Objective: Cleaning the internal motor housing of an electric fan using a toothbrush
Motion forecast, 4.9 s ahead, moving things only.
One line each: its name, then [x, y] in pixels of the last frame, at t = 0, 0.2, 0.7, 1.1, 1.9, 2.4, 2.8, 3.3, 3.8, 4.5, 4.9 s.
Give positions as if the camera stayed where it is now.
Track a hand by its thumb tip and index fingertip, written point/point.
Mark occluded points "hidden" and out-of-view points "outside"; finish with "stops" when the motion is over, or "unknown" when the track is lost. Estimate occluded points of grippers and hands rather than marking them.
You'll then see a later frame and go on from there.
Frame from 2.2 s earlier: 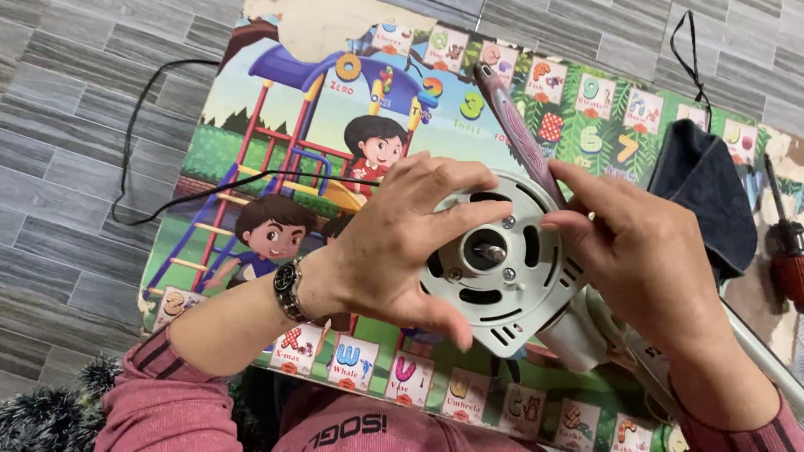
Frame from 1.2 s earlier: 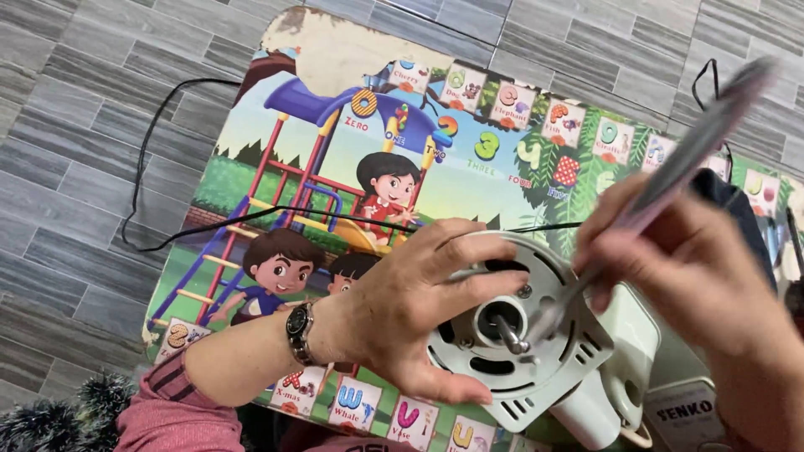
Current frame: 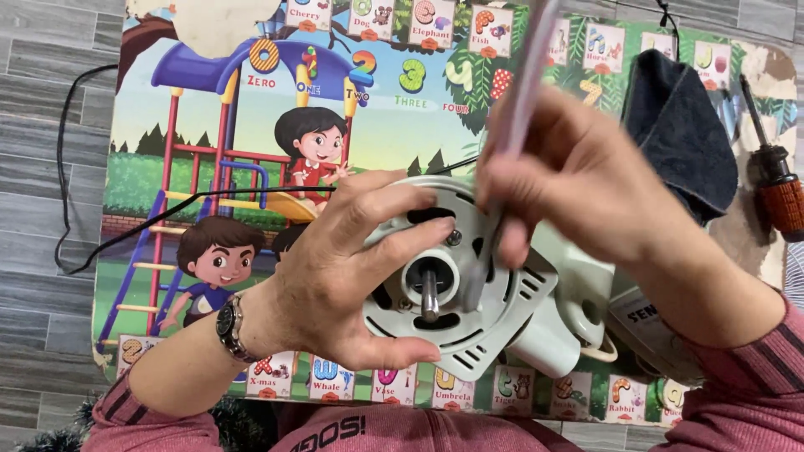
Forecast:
pink and grey toothbrush: [509, 151] [539, 116] [534, 140] [560, 105] [558, 154] [592, 152] [607, 162] [590, 162] [588, 176] [611, 160] [618, 164]
pale green Senko fan body with motor housing: [490, 289] [488, 287] [490, 289] [488, 293] [482, 304] [480, 304] [478, 314] [484, 306] stops
left hand: [441, 344]/[449, 229] [441, 346]/[437, 220] [441, 348]/[433, 223] [439, 363]/[431, 226] [429, 398]/[422, 242] [425, 397]/[417, 244] [425, 403]/[419, 252] [436, 393]/[424, 242] [436, 391]/[425, 244] [435, 391]/[420, 252] [436, 394]/[421, 260]
right hand: [496, 161]/[496, 135] [524, 130]/[518, 86] [518, 162]/[511, 130] [528, 153]/[531, 116] [548, 163]/[548, 140] [554, 184]/[575, 147] [561, 192]/[573, 168] [566, 174]/[572, 157] [559, 191]/[569, 171] [574, 173]/[579, 159] [579, 186]/[583, 173]

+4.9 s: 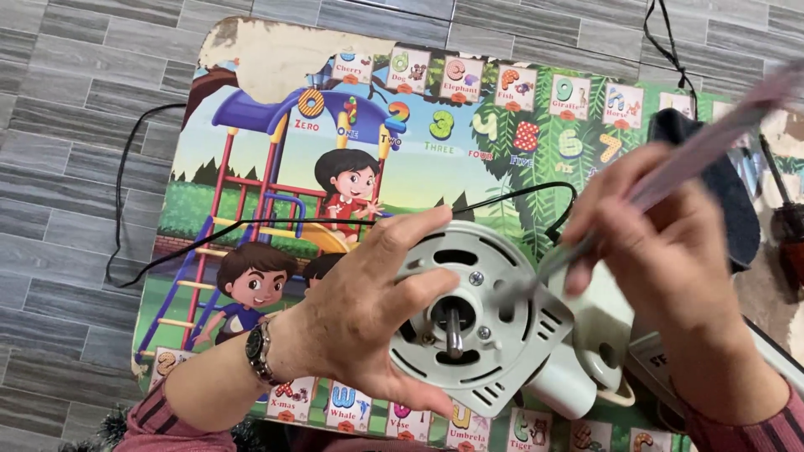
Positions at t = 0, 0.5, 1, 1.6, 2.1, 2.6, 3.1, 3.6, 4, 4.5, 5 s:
pink and grey toothbrush: [641, 198] [643, 209] [648, 210] [623, 214] [615, 231] [622, 211] [634, 180] [642, 177] [645, 185] [641, 199] [615, 220]
right hand: [604, 217]/[608, 205] [610, 225]/[611, 208] [633, 207]/[634, 198] [606, 220]/[597, 218] [596, 238]/[603, 228] [615, 216]/[610, 213] [618, 186]/[613, 174] [623, 178]/[625, 170] [611, 201]/[611, 185] [608, 201]/[616, 191] [584, 234]/[593, 226]

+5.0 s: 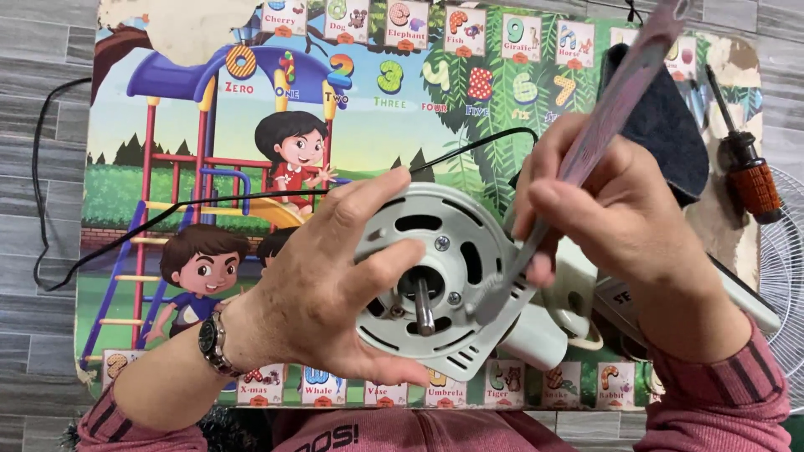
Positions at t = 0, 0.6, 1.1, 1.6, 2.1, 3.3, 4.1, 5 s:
pink and grey toothbrush: [578, 163] [567, 163] [571, 152] [593, 113] [590, 121] [548, 332] [587, 358] [629, 300]
left hand: [438, 368]/[422, 242] [437, 368]/[420, 243] [436, 369]/[419, 242] [438, 370]/[422, 242] [434, 386]/[406, 228] [432, 374]/[410, 226] [425, 360]/[396, 204] [427, 367]/[406, 217]
right hand: [547, 182]/[556, 172] [551, 184]/[546, 185] [556, 162]/[555, 157] [578, 110]/[578, 110] [570, 111]/[575, 106] [563, 385]/[563, 351] [580, 370]/[569, 352] [611, 309]/[601, 300]

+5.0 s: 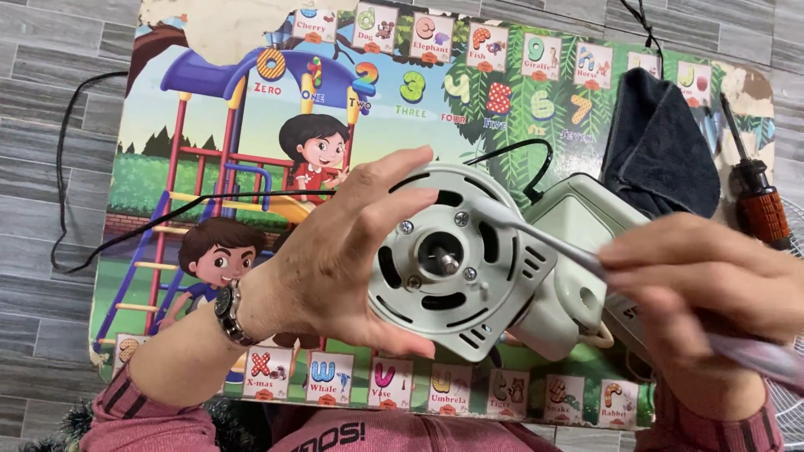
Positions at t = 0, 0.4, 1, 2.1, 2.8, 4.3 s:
pink and grey toothbrush: [634, 289] [583, 284] [596, 302] [638, 245] [601, 230] [517, 392]
left hand: [437, 347]/[431, 194] [441, 352]/[432, 198] [442, 350]/[437, 196] [442, 345]/[415, 184] [438, 343]/[414, 184] [444, 343]/[421, 183]
right hand: [617, 296]/[607, 290] [582, 293]/[564, 285] [600, 298]/[563, 284] [661, 240]/[609, 258] [607, 216]/[576, 234] [523, 423]/[540, 404]

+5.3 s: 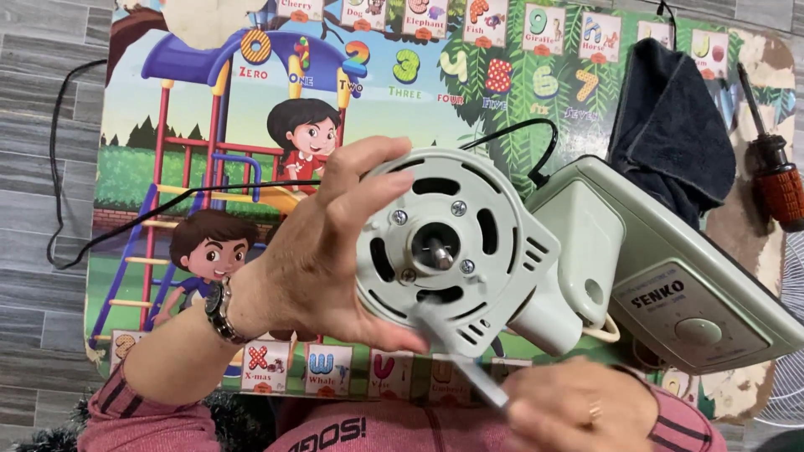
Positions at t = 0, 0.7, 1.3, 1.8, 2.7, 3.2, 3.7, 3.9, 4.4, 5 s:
pink and grey toothbrush: [496, 395] [513, 386] [470, 360] [518, 394] [501, 351] [564, 330] [533, 365] [514, 310] [560, 339] [521, 311]
left hand: [431, 339]/[403, 176] [431, 338]/[401, 175] [435, 344]/[405, 179] [436, 342]/[408, 179] [435, 348]/[413, 181] [434, 346]/[414, 183] [434, 345]/[414, 182] [437, 345]/[414, 188] [435, 350]/[412, 194] [439, 346]/[415, 197]
right hand: [521, 419]/[524, 395] [518, 426]/[540, 398] [500, 442]/[494, 398] [528, 447]/[516, 421] [510, 416]/[502, 373] [557, 385]/[554, 337] [519, 416]/[529, 379] [502, 363]/[517, 324] [569, 389]/[557, 351] [523, 378]/[524, 327]

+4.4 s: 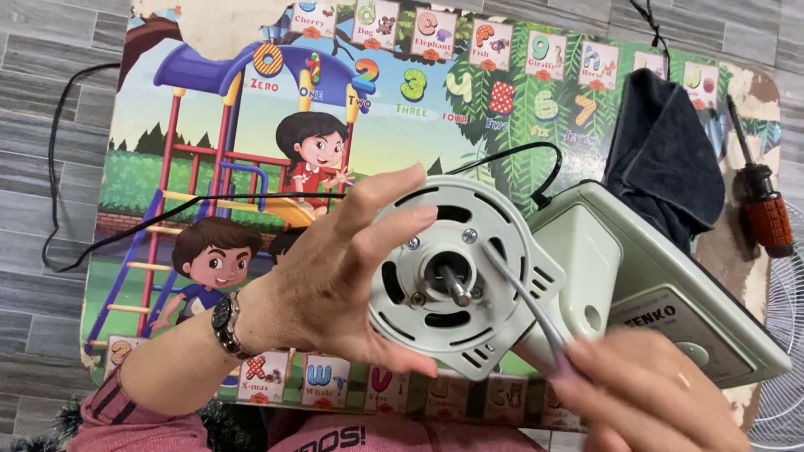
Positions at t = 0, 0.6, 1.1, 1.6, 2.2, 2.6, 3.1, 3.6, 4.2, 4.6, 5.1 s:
pink and grey toothbrush: [560, 358] [525, 330] [532, 371] [515, 336] [542, 359] [538, 335] [543, 331] [567, 351] [555, 356] [558, 364] [513, 330]
right hand: [568, 407]/[557, 370] [526, 396]/[527, 345] [524, 435]/[529, 386] [508, 433]/[506, 375] [540, 434]/[532, 382] [565, 416]/[534, 350] [589, 426]/[537, 343] [605, 444]/[556, 371] [566, 437]/[547, 380] [564, 435]/[551, 392] [505, 399]/[504, 340]

